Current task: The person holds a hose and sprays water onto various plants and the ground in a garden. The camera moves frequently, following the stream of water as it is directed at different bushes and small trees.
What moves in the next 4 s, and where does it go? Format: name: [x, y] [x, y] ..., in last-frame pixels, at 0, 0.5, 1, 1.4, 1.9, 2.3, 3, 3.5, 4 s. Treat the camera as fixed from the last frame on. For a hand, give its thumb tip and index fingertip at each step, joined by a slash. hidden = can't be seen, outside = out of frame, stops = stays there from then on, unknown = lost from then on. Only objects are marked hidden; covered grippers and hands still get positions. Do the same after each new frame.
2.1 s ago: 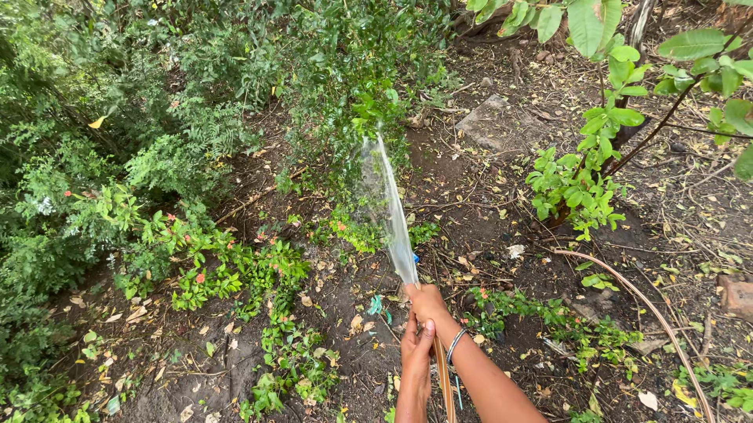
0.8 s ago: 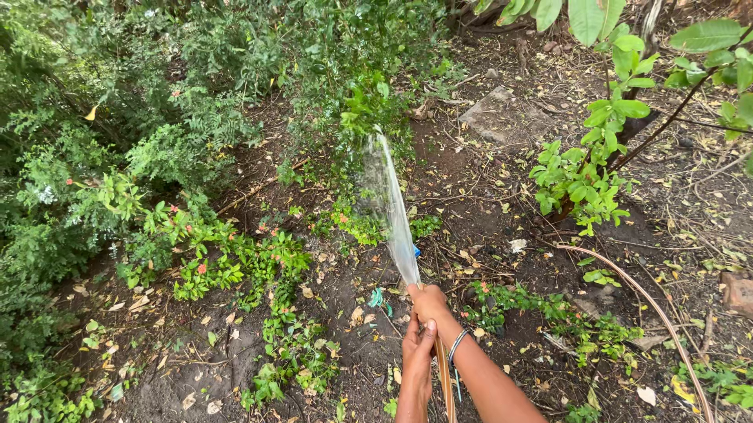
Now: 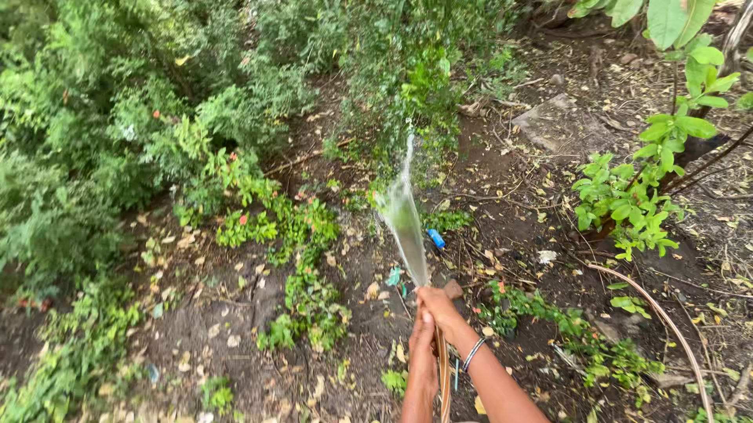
orange garden hose: [444, 367] outside outside outside outside outside outside outside outside
left hand: [425, 316]/[424, 308] [431, 399]/[438, 389] outside outside outside outside outside outside outside
right hand: [419, 291]/[418, 301] [437, 371]/[439, 384] outside outside outside outside outside outside outside

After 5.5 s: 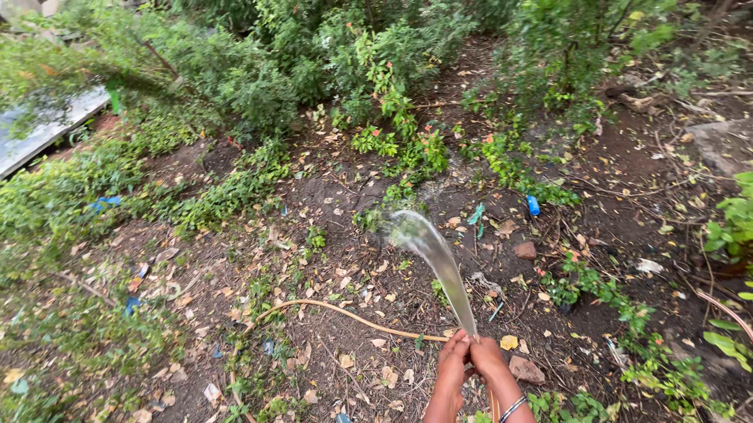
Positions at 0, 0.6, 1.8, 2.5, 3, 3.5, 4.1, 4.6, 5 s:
orange garden hose: [493, 402] [500, 405] [482, 408] [462, 397] stops
left hand: [464, 342]/[467, 332] [485, 352]/[485, 345] [479, 350]/[491, 361] [471, 340]/[477, 347] [467, 341]/[472, 341] [470, 338]/[475, 338] [464, 328]/[475, 329] [466, 332]/[477, 335] [469, 332]/[480, 334]
right hand: [471, 337]/[465, 351] [494, 335]/[490, 351] [485, 336]/[477, 348] [477, 331]/[472, 337] [478, 333]/[471, 341] [483, 329]/[474, 339] stops

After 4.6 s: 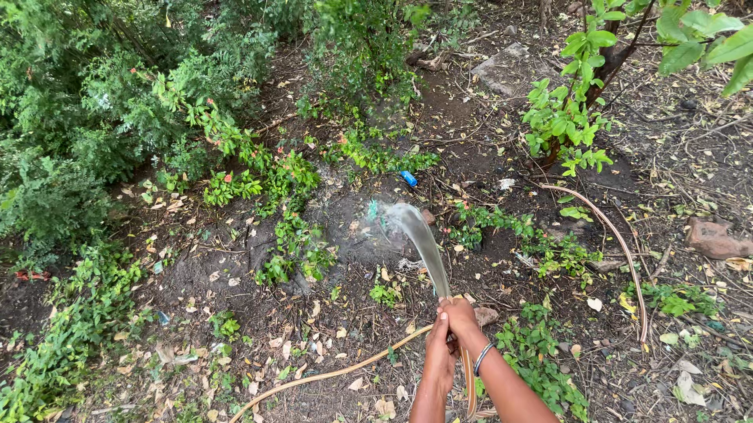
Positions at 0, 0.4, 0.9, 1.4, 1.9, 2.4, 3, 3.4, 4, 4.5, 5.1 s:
orange garden hose: [468, 372] [469, 371] [470, 371] [470, 372] [474, 376] [506, 401] [535, 409] [570, 408] [595, 412] [610, 419] [608, 414]
left hand: [442, 314]/[448, 310] [444, 313]/[449, 308] [445, 315]/[451, 310] [443, 316]/[454, 313] [459, 322]/[463, 319] [498, 348]/[505, 344] [513, 347]/[523, 356] [537, 348]/[547, 352] [557, 343]/[564, 347] [567, 344]/[575, 350] [569, 344]/[570, 344]
right hand: [442, 300]/[441, 312] [445, 297]/[442, 311] [446, 300]/[445, 312] [445, 300]/[444, 314] [460, 306]/[456, 315] [500, 331]/[495, 343] [511, 333]/[508, 347] [538, 332]/[534, 346] [553, 325]/[552, 341] [559, 331]/[562, 346] [566, 329]/[562, 343]

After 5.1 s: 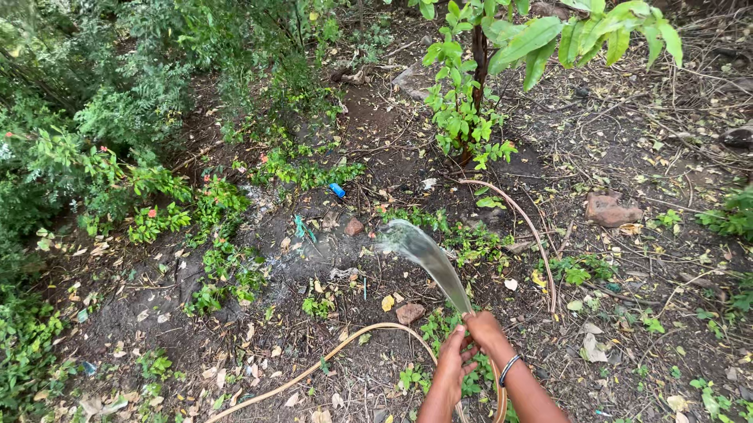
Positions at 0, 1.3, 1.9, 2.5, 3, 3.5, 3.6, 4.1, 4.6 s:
left hand: [457, 327]/[465, 327] [467, 337]/[478, 337] [472, 335]/[480, 333] [482, 331]/[486, 326] [487, 333]/[489, 329] [489, 334]/[492, 329] [490, 335]/[494, 330] [484, 334]/[486, 330] [481, 336]/[486, 333]
right hand: [466, 313]/[465, 327] [478, 320]/[474, 335] [482, 320]/[479, 337] [486, 314]/[485, 331] [490, 314]/[490, 332] [492, 318]/[491, 335] stops

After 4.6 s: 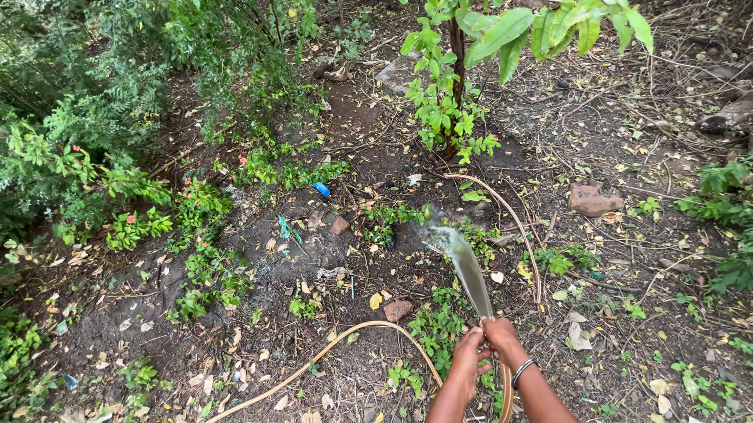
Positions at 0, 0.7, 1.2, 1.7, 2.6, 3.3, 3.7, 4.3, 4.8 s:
orange garden hose: [507, 383] [474, 382] [441, 385] [421, 390] [358, 321] stops
left hand: [476, 332]/[481, 329] [441, 321]/[459, 327] [423, 322]/[439, 326] [396, 323]/[410, 324] [388, 318]/[397, 313] [395, 320]/[403, 318] [391, 317]/[401, 314] [391, 319]/[400, 316] [398, 319]/[407, 317]
right hand: [484, 317]/[482, 332] [446, 315]/[443, 330] [429, 319]/[428, 330] [404, 326]/[406, 337] [387, 321]/[395, 332] [394, 325]/[401, 339] [393, 320]/[399, 332] [393, 320]/[401, 333] [398, 320]/[405, 337]

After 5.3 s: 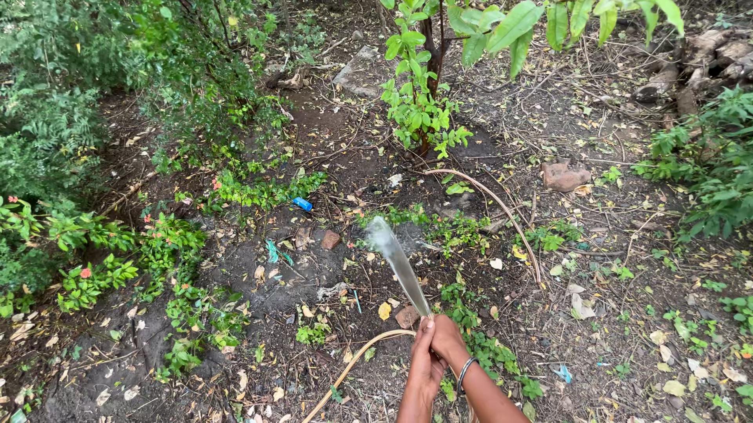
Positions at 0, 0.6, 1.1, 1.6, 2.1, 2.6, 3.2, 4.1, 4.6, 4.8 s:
orange garden hose: [389, 334] [391, 335] [393, 332] [393, 333] [464, 382] [493, 274] [511, 247] [558, 219] [559, 211] [551, 199]
left hand: [429, 323]/[432, 317] [426, 322]/[431, 316] [431, 322]/[435, 317] [429, 321]/[433, 315] [430, 315]/[428, 304] [493, 293]/[489, 281] [513, 264]/[507, 255] [562, 231]/[554, 224] [565, 222]/[554, 212] [559, 204]/[548, 199]
right hand: [423, 322]/[426, 336] [421, 321]/[424, 336] [423, 323]/[429, 336] [422, 321]/[427, 334] [428, 309]/[427, 323] [481, 206]/[481, 222] [497, 185]/[497, 200] [532, 167]/[534, 182] [530, 160]/[532, 176] [526, 157]/[528, 171]

